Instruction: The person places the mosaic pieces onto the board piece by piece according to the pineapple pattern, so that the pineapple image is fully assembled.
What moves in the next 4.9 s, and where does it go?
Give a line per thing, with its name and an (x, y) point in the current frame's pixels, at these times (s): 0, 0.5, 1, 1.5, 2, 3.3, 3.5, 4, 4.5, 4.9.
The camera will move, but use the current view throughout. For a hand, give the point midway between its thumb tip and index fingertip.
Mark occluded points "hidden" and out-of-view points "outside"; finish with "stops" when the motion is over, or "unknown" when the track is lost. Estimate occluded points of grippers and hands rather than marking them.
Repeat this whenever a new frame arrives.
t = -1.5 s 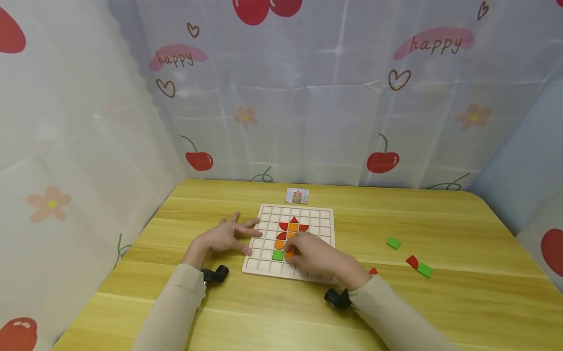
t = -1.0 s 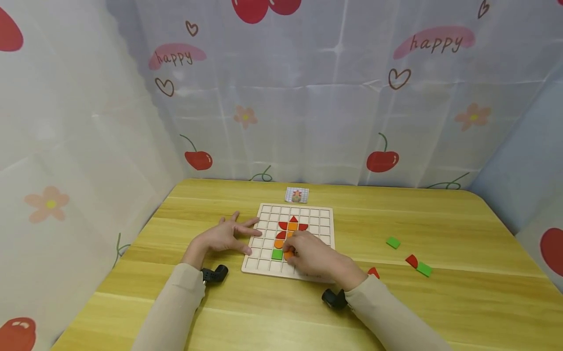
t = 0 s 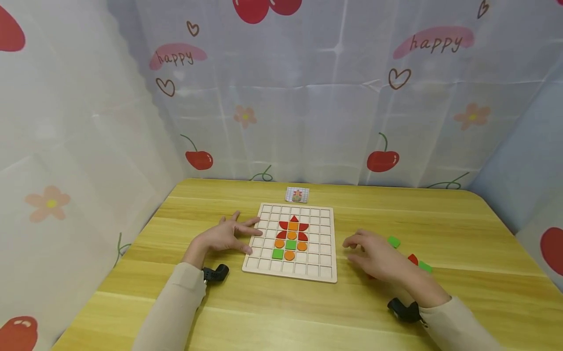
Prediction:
green square mosaic piece: (426, 267) (425, 267) (424, 267) (426, 263) (387, 253) (301, 256) stops
right hand: (348, 253) (392, 257) (422, 265) (427, 263) (387, 253) (305, 257) (305, 258) (321, 256) (351, 263) (369, 273)

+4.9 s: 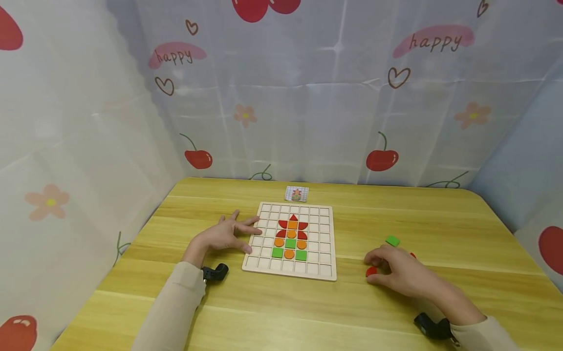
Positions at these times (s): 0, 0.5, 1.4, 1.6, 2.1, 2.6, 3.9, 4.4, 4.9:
red quarter-circle mosaic piece: (371, 272) (373, 269) (371, 268) (367, 268) (365, 271) (349, 262) (277, 262) stops
right hand: (368, 272) (373, 269) (370, 271) (369, 273) (369, 274) (353, 264) (282, 267) (285, 266) (309, 258)

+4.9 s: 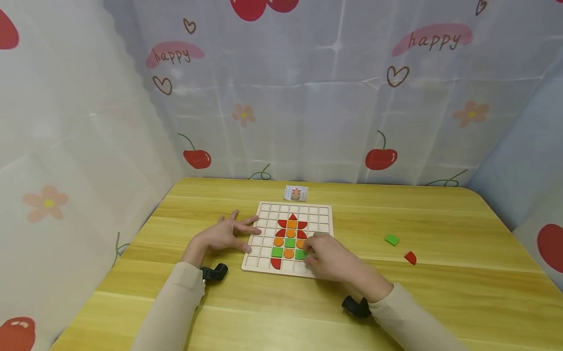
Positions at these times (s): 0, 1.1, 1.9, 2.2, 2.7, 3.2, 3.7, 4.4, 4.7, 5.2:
green square mosaic piece: (392, 240) (392, 238) (364, 234) (338, 238) (299, 256) (288, 263) stops
right hand: (309, 257) (387, 237) (364, 234) (339, 239) (302, 257) (293, 264) (292, 266) (293, 267) (291, 266) (310, 260)

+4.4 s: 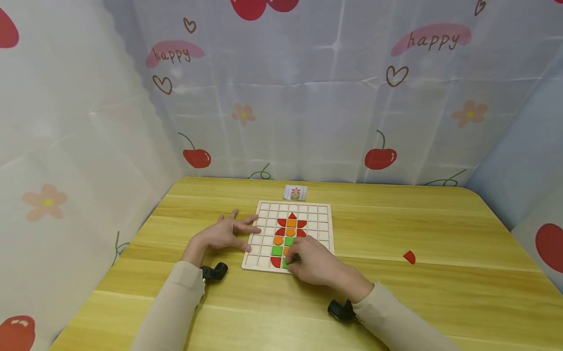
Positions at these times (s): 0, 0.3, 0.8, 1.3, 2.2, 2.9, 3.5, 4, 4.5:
red quarter-circle mosaic piece: (410, 256) (410, 256) (410, 256) (410, 258) (411, 260) (384, 255) (329, 254) (307, 262) (300, 263)
right hand: (293, 266) (291, 265) (309, 259) (365, 256) (410, 260) (383, 255) (329, 256) (306, 264) (300, 265)

